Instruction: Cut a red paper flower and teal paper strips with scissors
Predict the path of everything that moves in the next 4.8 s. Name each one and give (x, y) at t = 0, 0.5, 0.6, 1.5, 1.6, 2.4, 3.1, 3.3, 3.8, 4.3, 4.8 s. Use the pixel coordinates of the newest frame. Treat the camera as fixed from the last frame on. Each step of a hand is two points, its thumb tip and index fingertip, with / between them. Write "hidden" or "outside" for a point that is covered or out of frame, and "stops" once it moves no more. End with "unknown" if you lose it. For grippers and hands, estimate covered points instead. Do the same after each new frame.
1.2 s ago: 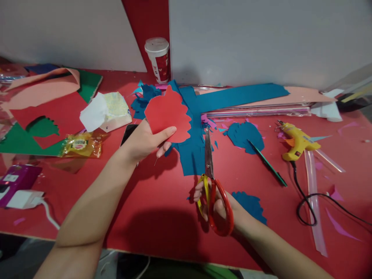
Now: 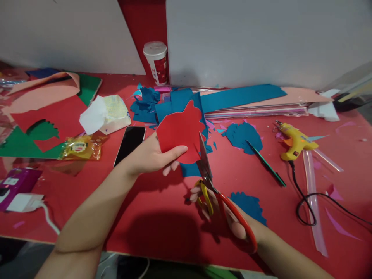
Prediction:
red paper flower cutout: (181, 133) (183, 136) (183, 136) (187, 140) (188, 140) (194, 143) (192, 147) (193, 150) (195, 153) (196, 156) (196, 156)
scissors with red and yellow handles: (209, 182) (209, 185) (210, 185) (209, 184) (211, 183) (219, 179) (216, 178) (215, 178) (216, 181) stops
left hand: (187, 148)/(175, 165) (188, 152)/(173, 171) (189, 151)/(173, 171) (190, 154)/(176, 172) (192, 153)/(180, 169) (204, 152)/(198, 178) (199, 154)/(203, 177) (200, 156)/(203, 178) (204, 159)/(204, 182) stops
right hand: (241, 235)/(195, 189) (248, 234)/(195, 194) (249, 236)/(195, 193) (248, 231)/(195, 194) (255, 226)/(195, 191) (263, 218)/(198, 191) (251, 214)/(197, 185) (246, 217)/(196, 188) (241, 208)/(198, 194) (240, 204)/(203, 203) (237, 204)/(202, 204)

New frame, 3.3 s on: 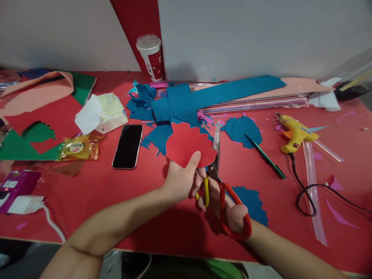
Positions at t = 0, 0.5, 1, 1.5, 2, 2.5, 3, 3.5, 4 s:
red paper flower cutout: (190, 146) (192, 149) (193, 152) (194, 152) (195, 152) (191, 144) (175, 125) (169, 125) (176, 128)
scissors with red and yellow handles: (214, 174) (215, 176) (216, 178) (216, 178) (217, 179) (218, 175) (212, 178) (209, 188) (213, 186)
left hand: (197, 152)/(202, 174) (201, 154)/(203, 178) (201, 155)/(204, 178) (201, 155)/(205, 179) (203, 156)/(206, 180) (198, 150)/(199, 170) (183, 136)/(179, 146) (179, 138)/(170, 147) (185, 140)/(180, 153)
right hand: (245, 211)/(195, 184) (240, 202)/(197, 190) (239, 199)/(202, 198) (235, 198)/(202, 199) (235, 197)/(204, 201) (230, 191)/(207, 197) (218, 192)/(197, 195) (219, 203)/(207, 210) (219, 203)/(213, 211)

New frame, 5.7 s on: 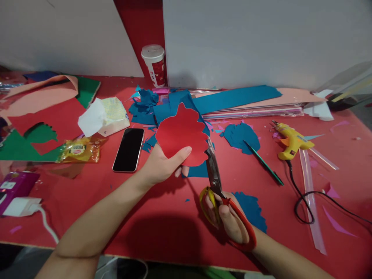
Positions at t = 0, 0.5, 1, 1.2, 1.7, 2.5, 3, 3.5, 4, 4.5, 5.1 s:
red paper flower cutout: (183, 136) (182, 137) (181, 136) (180, 135) (175, 132) (174, 132) (174, 132) (175, 132) (175, 131) (175, 130) (206, 172)
scissors with red and yellow handles: (217, 190) (217, 192) (217, 192) (215, 194) (214, 194) (213, 194) (213, 195) (214, 195) (214, 195) (216, 187) (234, 171)
left hand: (191, 147)/(187, 162) (191, 148)/(185, 164) (189, 147)/(185, 161) (187, 148)/(181, 162) (183, 146)/(177, 154) (180, 147)/(168, 161) (180, 146)/(169, 159) (181, 145)/(175, 156) (182, 146)/(175, 155) (183, 140)/(178, 148) (215, 182)/(205, 195)
right hand: (223, 208)/(216, 214) (223, 209)/(213, 215) (222, 210)/(215, 215) (220, 212)/(214, 216) (218, 213)/(214, 216) stops

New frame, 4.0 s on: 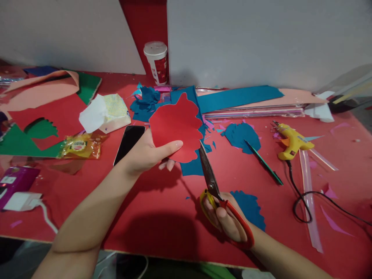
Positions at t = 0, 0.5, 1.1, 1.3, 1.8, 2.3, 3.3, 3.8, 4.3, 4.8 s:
red paper flower cutout: (177, 128) (177, 127) (207, 170) (206, 170) (202, 175) (190, 157) (181, 142) (185, 146) (188, 154) (187, 155)
scissors with red and yellow handles: (214, 192) (216, 185) (235, 170) (234, 170) (227, 170) (221, 172) (210, 175) (211, 175) (210, 178) (212, 176)
left hand: (184, 143)/(177, 152) (185, 137)/(180, 145) (216, 180)/(205, 192) (213, 179)/(207, 184) (203, 168)/(197, 171) (188, 149)/(185, 152) (173, 133)/(172, 123) (180, 136)/(180, 128) (178, 141)/(181, 135) (180, 144)/(182, 137)
right hand: (219, 211)/(216, 216) (206, 195)/(207, 204) (212, 178)/(221, 186) (213, 177)/(224, 190) (209, 181)/(215, 190) (210, 189)/(210, 189) (236, 221)/(196, 181) (240, 219)/(197, 181) (248, 219)/(196, 187) (256, 199)/(197, 193)

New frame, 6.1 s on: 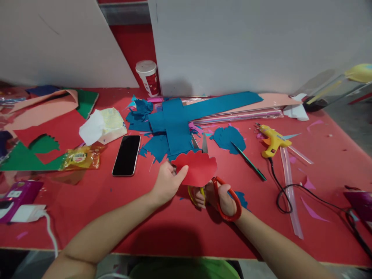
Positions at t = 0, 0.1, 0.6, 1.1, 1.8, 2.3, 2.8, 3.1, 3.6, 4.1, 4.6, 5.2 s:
red paper flower cutout: (195, 168) (195, 168) (195, 165) (191, 164) (193, 164) (195, 165) (195, 165) (194, 165) (193, 163) (187, 160) (181, 167) (187, 190)
left hand: (190, 164)/(189, 166) (190, 164)/(188, 163) (190, 162)/(183, 161) (187, 159)/(182, 154) (191, 161)/(181, 159) (192, 164)/(183, 160) (191, 164)/(184, 162) (190, 164)/(183, 161) (190, 162)/(181, 161) (182, 157)/(181, 152) (179, 163)/(186, 151) (186, 186)/(185, 181)
right hand: (227, 184)/(204, 199) (228, 184)/(203, 197) (231, 180)/(200, 192) (231, 181)/(196, 194) (228, 178)/(198, 193) (224, 177)/(201, 194) (224, 178)/(201, 194) (224, 179)/(202, 195) (225, 178)/(203, 195) (224, 178)/(204, 195) (210, 182)/(205, 195) (196, 188)/(197, 185)

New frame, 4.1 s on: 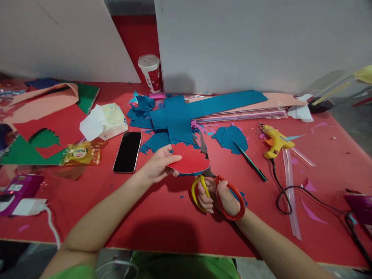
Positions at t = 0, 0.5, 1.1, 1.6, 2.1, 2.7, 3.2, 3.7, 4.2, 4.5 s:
red paper flower cutout: (189, 159) (183, 166) (188, 189) (197, 174) (198, 173) (198, 177) (197, 176) (183, 162) (166, 144) (169, 145)
scissors with red and yellow handles: (208, 172) (206, 173) (211, 171) (226, 169) (228, 170) (227, 171) (225, 170) (219, 169) (204, 183) (205, 184)
left hand: (184, 156)/(183, 150) (181, 162)/(188, 150) (187, 185)/(186, 180) (197, 171)/(197, 172) (198, 168)/(197, 174) (196, 171)/(198, 158) (196, 178)/(206, 173) (183, 165)/(193, 156) (167, 147)/(172, 134) (170, 150)/(176, 137)
right hand: (227, 179)/(205, 195) (212, 182)/(206, 194) (197, 188)/(198, 184) (204, 176)/(208, 173) (204, 176)/(209, 179) (205, 175)/(211, 182) (204, 176)/(209, 181) (202, 179)/(201, 181) (204, 191)/(199, 206) (205, 194)/(204, 208)

